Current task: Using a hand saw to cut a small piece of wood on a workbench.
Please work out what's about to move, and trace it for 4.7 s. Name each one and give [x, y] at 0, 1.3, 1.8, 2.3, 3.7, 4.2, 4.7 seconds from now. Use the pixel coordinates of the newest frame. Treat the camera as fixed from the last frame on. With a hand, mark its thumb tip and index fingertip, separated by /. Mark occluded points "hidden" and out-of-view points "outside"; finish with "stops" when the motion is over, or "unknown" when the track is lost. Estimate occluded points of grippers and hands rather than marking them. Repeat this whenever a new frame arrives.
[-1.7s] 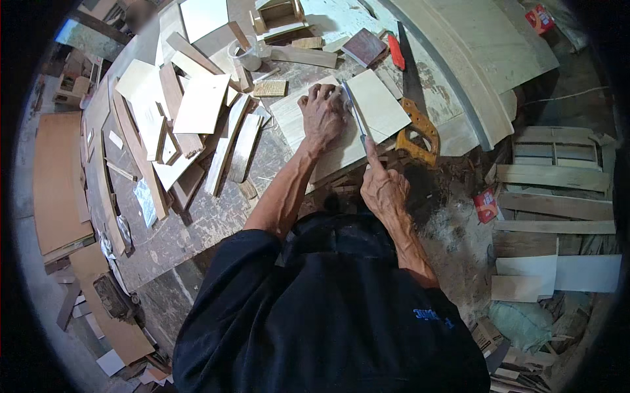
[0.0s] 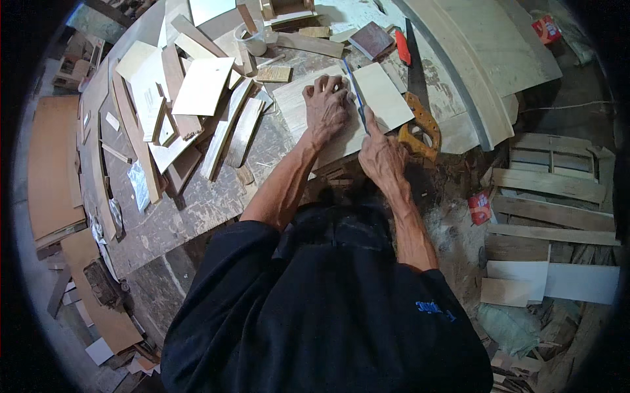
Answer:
small blue hand saw: [358, 100] [356, 106] [355, 106] [379, 121] [386, 51] [378, 46] [372, 48]
small square plywood piece: [368, 104] [364, 107] [365, 105] [365, 105] [339, 103] [331, 104] [331, 96]
left hand: [350, 100]/[347, 87] [346, 99]/[345, 91] [347, 99]/[346, 88] [350, 98]/[346, 89] [328, 95]/[318, 87] [314, 95]/[309, 88] [311, 86]/[306, 77]
right hand: [368, 139]/[370, 107] [372, 149]/[372, 115] [369, 141]/[371, 107] [393, 162]/[401, 133] [376, 91]/[379, 94] [385, 73]/[390, 65] [369, 79]/[372, 79]

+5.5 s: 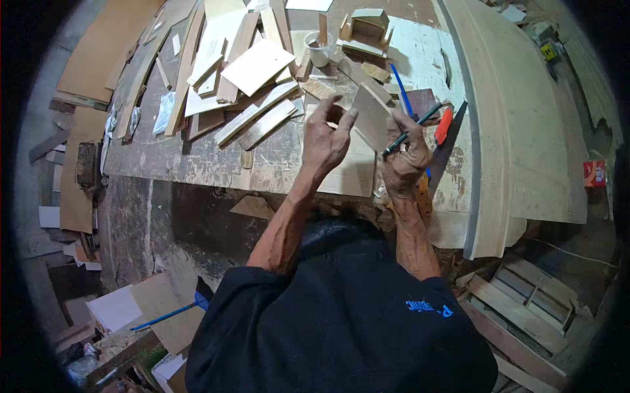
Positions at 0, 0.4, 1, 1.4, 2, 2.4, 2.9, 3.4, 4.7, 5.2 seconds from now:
small square plywood piece: [372, 120] [349, 130] [361, 132] [363, 131] [363, 131] [362, 132] [360, 131] [365, 132] [358, 141] [350, 112]
dark green pencil: [411, 130] [371, 165] [367, 146] [365, 146] [363, 145] [369, 142] [384, 139] [399, 139] [384, 142] [418, 150]
left hand: [355, 111]/[343, 98] [346, 128]/[353, 125] [339, 135]/[348, 133] [340, 135]/[349, 134] [340, 133]/[347, 130] [338, 134]/[345, 129] [336, 135]/[344, 129] [340, 134]/[347, 127] [340, 130]/[342, 123] [346, 147]/[354, 139]
right hand: [389, 124]/[395, 113] [356, 152]/[356, 136] [367, 140]/[358, 133] [363, 139]/[356, 134] [363, 138]/[355, 133] [369, 134]/[363, 128] [384, 132]/[380, 126] [398, 132]/[393, 126] [394, 132]/[384, 121] [407, 123]/[399, 116]

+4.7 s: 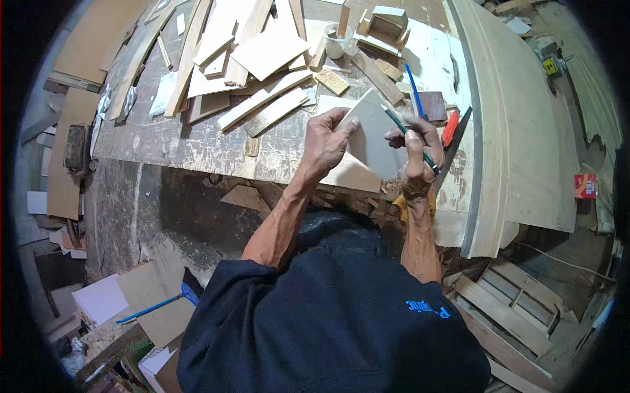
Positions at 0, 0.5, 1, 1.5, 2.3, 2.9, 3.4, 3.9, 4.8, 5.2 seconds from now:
small blue hand saw: [417, 100] [417, 100] [417, 100] [417, 100] [417, 100] [417, 100] [417, 100] [446, 123] [415, 192] [412, 192]
small square plywood piece: [376, 136] [377, 106] [381, 115] [376, 117] [380, 118] [355, 140] [363, 147] [365, 146] [372, 147] [370, 145]
dark green pencil: [411, 140] [447, 152] [440, 153] [456, 146] [463, 151] [430, 125] [406, 131] stops
left hand: [358, 123]/[359, 116] [370, 140]/[382, 133] [362, 148]/[369, 134] [364, 136]/[377, 126] [357, 124]/[361, 107] [347, 120]/[347, 107] [360, 128]/[348, 113] [364, 131]/[359, 107] [373, 137]/[382, 119] [374, 140]/[382, 115]
right hand: [415, 131]/[405, 119] [431, 123]/[421, 116] [419, 136]/[420, 125] [456, 138]/[450, 122] [452, 142]/[450, 131] [419, 135]/[426, 146] [416, 139]/[421, 144] [422, 137]/[431, 129] [403, 204]/[413, 182] [401, 206]/[412, 179]

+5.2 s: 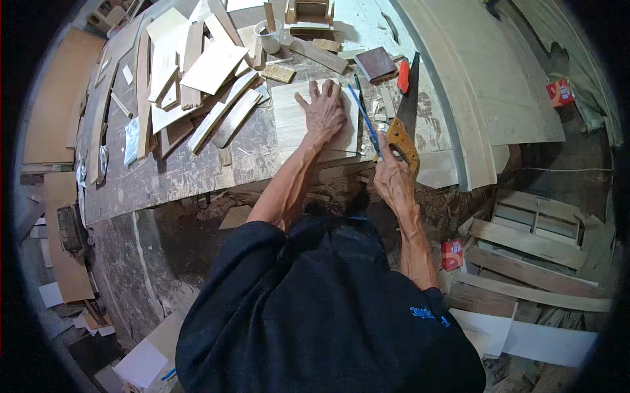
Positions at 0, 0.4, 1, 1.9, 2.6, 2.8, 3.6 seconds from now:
small blue hand saw: [369, 124] [371, 120] [369, 113] [365, 110] [363, 107] [367, 109] [360, 108]
right hand: [384, 164]/[385, 135] [383, 163]/[379, 131] [382, 160]/[379, 123] [380, 155]/[374, 122] [380, 150]/[375, 118] [382, 152]/[378, 117] [372, 160]/[373, 121]

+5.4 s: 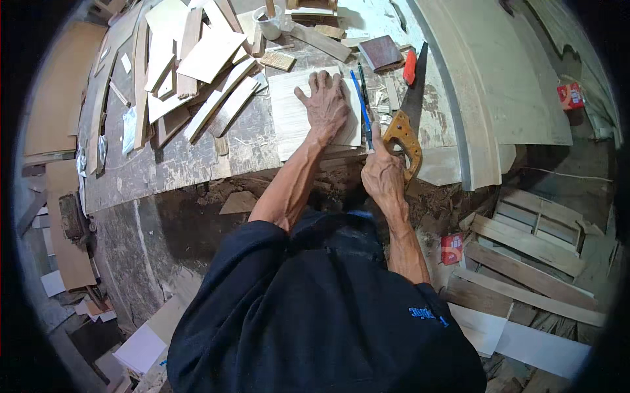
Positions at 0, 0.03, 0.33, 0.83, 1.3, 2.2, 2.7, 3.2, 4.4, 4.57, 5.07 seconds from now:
small blue hand saw: [364, 112] [364, 112] [364, 114] [363, 109] [364, 107] [369, 106] [364, 106] [369, 110] [367, 99] [369, 107] [368, 108]
right hand: [369, 162]/[376, 124] [369, 162]/[375, 124] [371, 161]/[380, 125] [369, 156]/[379, 120] [377, 147]/[379, 117] [382, 137]/[380, 112] [375, 136]/[377, 133] [382, 138]/[382, 117] [376, 130]/[374, 103] [382, 142]/[384, 109] [385, 152]/[383, 115]

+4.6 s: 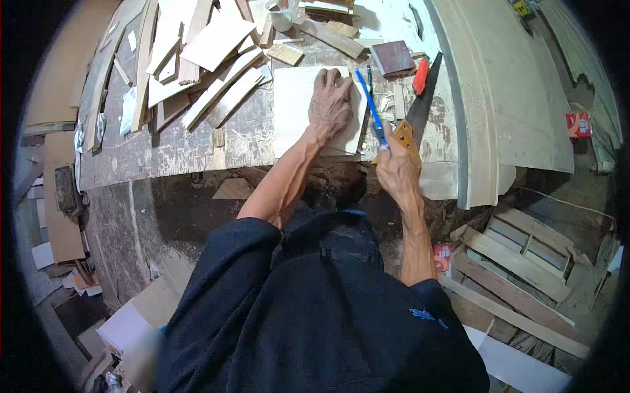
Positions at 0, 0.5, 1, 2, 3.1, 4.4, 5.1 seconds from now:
left hand: [342, 100]/[352, 79] [341, 100]/[352, 78] [345, 99]/[350, 78] [347, 85]/[341, 72] [346, 85]/[336, 74] [350, 100]/[347, 81] [350, 98]/[350, 80]
right hand: [383, 151]/[389, 117] [385, 161]/[388, 123] [392, 158]/[380, 129] [376, 167]/[386, 127] [376, 172]/[380, 140] [388, 163]/[387, 131] [388, 171]/[395, 135]

